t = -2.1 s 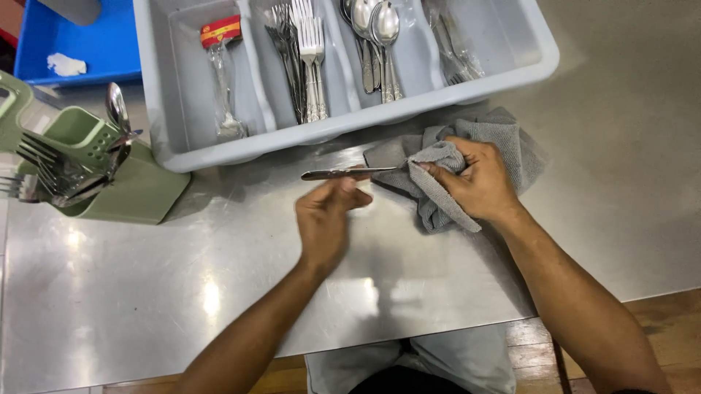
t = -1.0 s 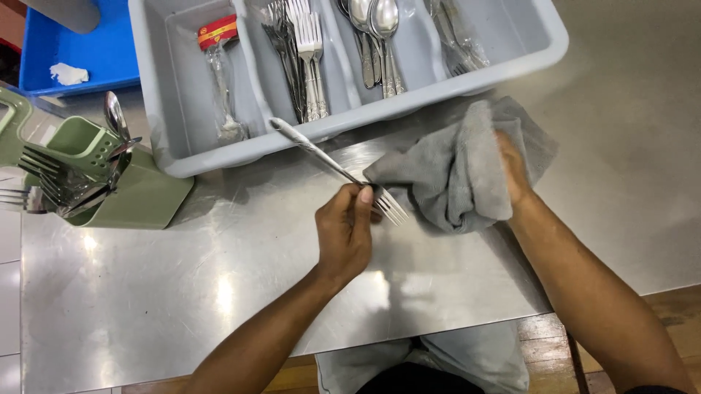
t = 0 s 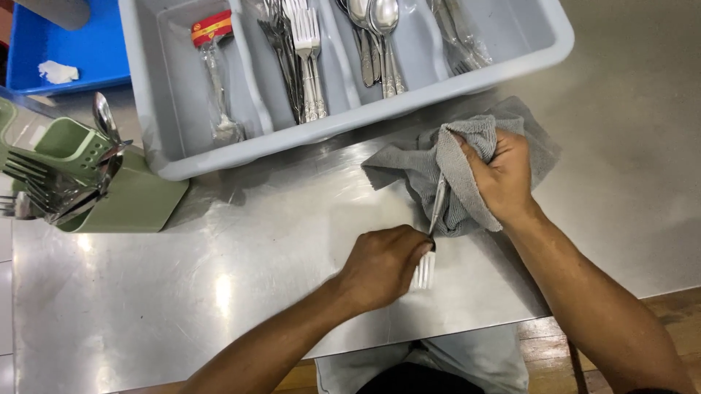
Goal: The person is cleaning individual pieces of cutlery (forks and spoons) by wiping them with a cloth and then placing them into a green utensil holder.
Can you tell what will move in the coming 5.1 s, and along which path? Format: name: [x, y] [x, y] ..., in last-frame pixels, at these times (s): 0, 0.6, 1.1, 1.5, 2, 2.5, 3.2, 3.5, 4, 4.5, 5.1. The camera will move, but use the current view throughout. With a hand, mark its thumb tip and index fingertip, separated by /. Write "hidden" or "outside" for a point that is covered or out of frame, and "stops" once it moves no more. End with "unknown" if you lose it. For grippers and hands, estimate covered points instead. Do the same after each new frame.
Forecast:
silver fork: [437, 211] [382, 166] [374, 163] [369, 181] [400, 197] [381, 203] [384, 190] stops
gray cloth: [462, 162] [479, 163] [479, 164] [479, 166] [470, 161] [485, 153] [491, 150] [491, 148] [489, 147] [488, 139] [486, 138]
left hand: [425, 241]/[424, 245] [284, 197]/[334, 146] [380, 195]/[379, 171] [385, 193]/[386, 187] [405, 220]/[410, 214] [386, 223]/[400, 204] [379, 195]/[391, 208] stops
right hand: [447, 131]/[460, 161] [418, 190]/[418, 168] [407, 209]/[396, 195] [409, 214]/[393, 201] [453, 138]/[479, 118] [399, 221]/[394, 187] [387, 193]/[390, 179] [387, 191]/[396, 181] [392, 186]/[401, 172] [406, 149]/[416, 143] [389, 179]/[400, 167]

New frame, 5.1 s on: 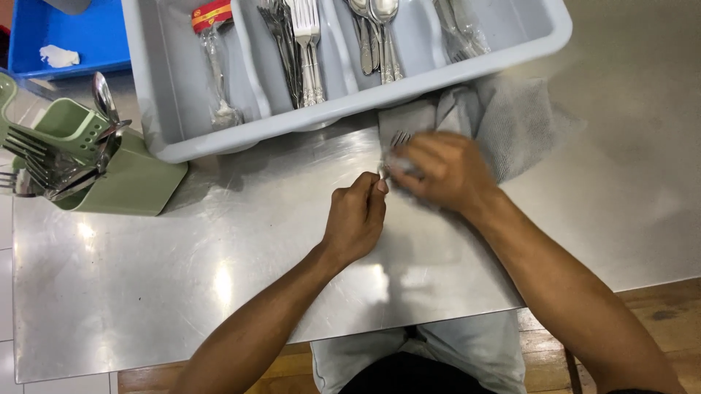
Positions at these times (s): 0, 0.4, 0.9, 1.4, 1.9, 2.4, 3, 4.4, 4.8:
silver fork: [382, 177] [383, 176] [379, 176] [380, 179] [377, 180] [376, 178] [381, 179] [388, 190] [387, 185]
left hand: [377, 184]/[385, 195] [377, 183]/[386, 194] [377, 184]/[384, 193] [378, 189]/[384, 190] [377, 190]/[382, 189] [377, 190]/[383, 188] [379, 195]/[387, 191] [386, 197]/[394, 204] [380, 189]/[395, 200]
right hand: [384, 166]/[395, 155] [389, 160]/[398, 151] [383, 173]/[387, 167] [389, 171]/[394, 162] [385, 176]/[392, 168] [390, 166]/[399, 159] [390, 161]/[397, 148] [424, 120]/[430, 107] [440, 120]/[441, 104]

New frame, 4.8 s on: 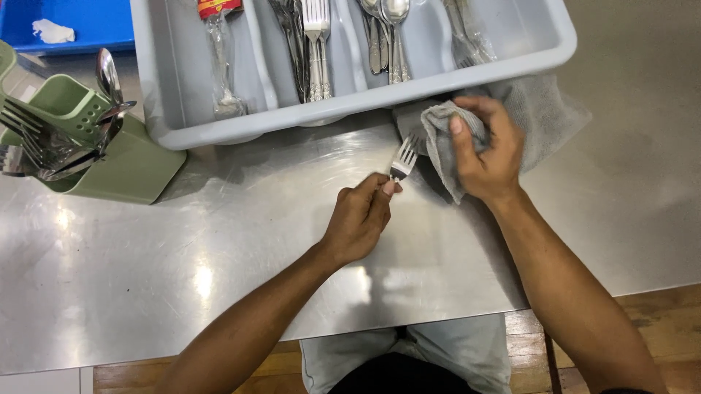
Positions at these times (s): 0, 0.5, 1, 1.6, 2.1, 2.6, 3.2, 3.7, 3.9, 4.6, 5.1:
gray cloth: [493, 126] [487, 138] [488, 137] [495, 129] [476, 138] [484, 133] stops
left hand: [386, 188]/[399, 200] [386, 189]/[394, 197] [383, 187]/[392, 192] [388, 191]/[397, 195] [388, 185]/[391, 180] stops
right hand: [451, 122]/[451, 107] [397, 168]/[405, 163] [389, 168]/[398, 164] [426, 126]/[429, 124] [406, 166]/[411, 158] [404, 153]/[413, 151] [403, 157]/[412, 150] [391, 175]/[397, 167] [392, 171]/[395, 165] [400, 158]/[396, 152] [395, 161]/[394, 162]

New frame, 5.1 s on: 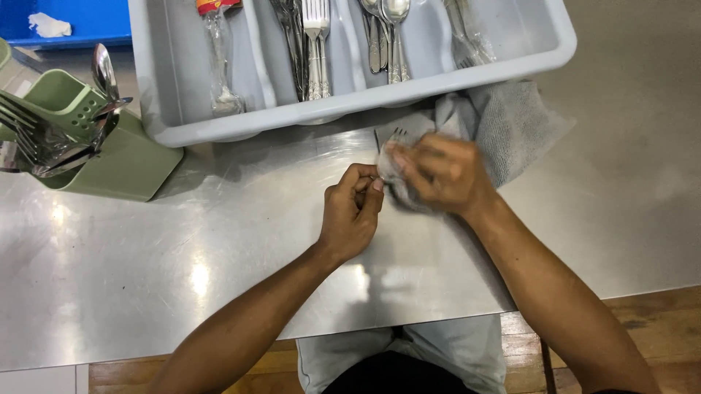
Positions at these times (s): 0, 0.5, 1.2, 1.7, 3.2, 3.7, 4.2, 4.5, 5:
silver fork: [380, 177] [386, 179] [398, 188] [382, 175] [383, 178] [382, 174] [378, 173] [389, 179] [384, 179]
gray cloth: [480, 132] [491, 127] [487, 128] [494, 128] [485, 132] [483, 130] [488, 131] [484, 132] [480, 134]
left hand: [376, 184]/[384, 179] [381, 185]/[387, 182] [390, 191]/[395, 188] [377, 178]/[384, 177] [383, 185]/[382, 182] [382, 183]/[381, 181] [379, 179]/[379, 178] [387, 185]/[386, 183] [383, 191]/[387, 184]
right hand: [391, 162]/[391, 162] [418, 127]/[415, 122] [411, 153]/[414, 141] [453, 114]/[454, 89] [409, 158]/[398, 147] [400, 154]/[392, 148] [445, 128]/[438, 103] [408, 150]/[406, 137] [390, 170]/[395, 166]

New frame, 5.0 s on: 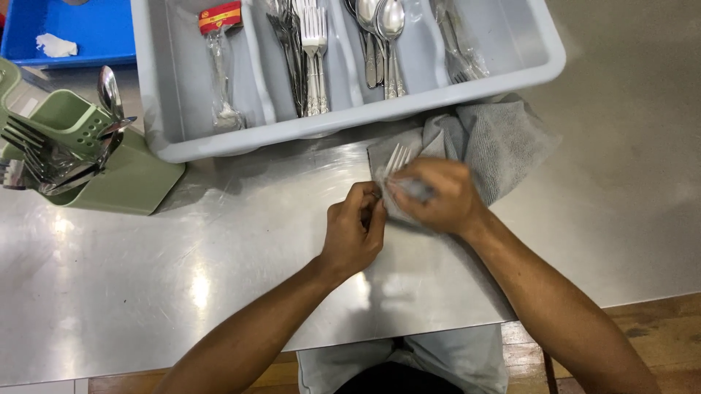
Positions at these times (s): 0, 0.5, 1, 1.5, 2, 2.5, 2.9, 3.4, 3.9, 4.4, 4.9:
left hand: [381, 202]/[384, 196] [379, 202]/[379, 189] [381, 200]/[381, 191] [376, 193]/[383, 178] [379, 197]/[385, 194] [380, 196]/[387, 198] [379, 194]/[385, 196] [380, 195]/[386, 198] [377, 195]/[387, 198] [377, 196]/[387, 200] [370, 193]/[383, 194]
right hand: [386, 183]/[391, 178] [384, 189]/[386, 181] [399, 166]/[399, 157] [389, 179]/[390, 171] [397, 174]/[398, 168] [399, 163]/[400, 156] [388, 182]/[393, 172] [395, 170]/[397, 165] [399, 163]/[402, 158] [388, 179]/[393, 172] [385, 182]/[386, 175]

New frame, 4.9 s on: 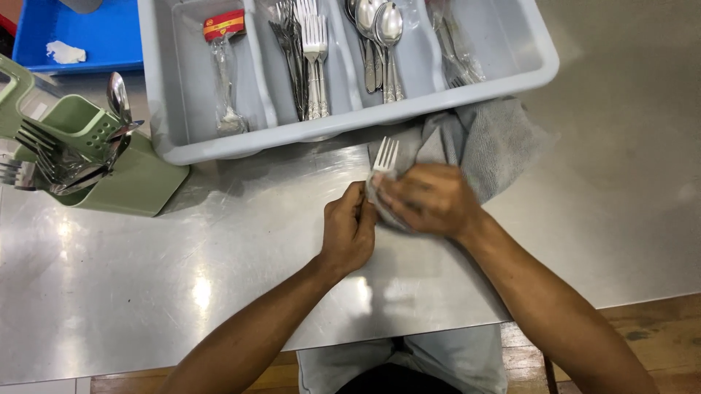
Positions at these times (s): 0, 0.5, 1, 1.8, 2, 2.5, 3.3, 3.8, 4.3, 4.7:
silver fork: [372, 188] [377, 190] [376, 190] [383, 194] [388, 195] [381, 195] [376, 201] stops
left hand: [370, 195]/[383, 197] [368, 192]/[381, 195] [372, 196]/[384, 200] [380, 200]/[388, 203] [383, 202]/[390, 204] [382, 203]/[396, 206] [379, 212]/[385, 216] [375, 208]/[377, 216] [373, 207]/[381, 208] [375, 207]/[376, 217]
right hand: [384, 185]/[386, 178] [394, 170]/[390, 163] [393, 173]/[389, 163] [400, 164]/[397, 156] [407, 152]/[406, 147] [447, 131]/[439, 120] [392, 168]/[389, 163] [384, 187]/[377, 182] [393, 180]/[384, 176] [385, 195]/[375, 189]

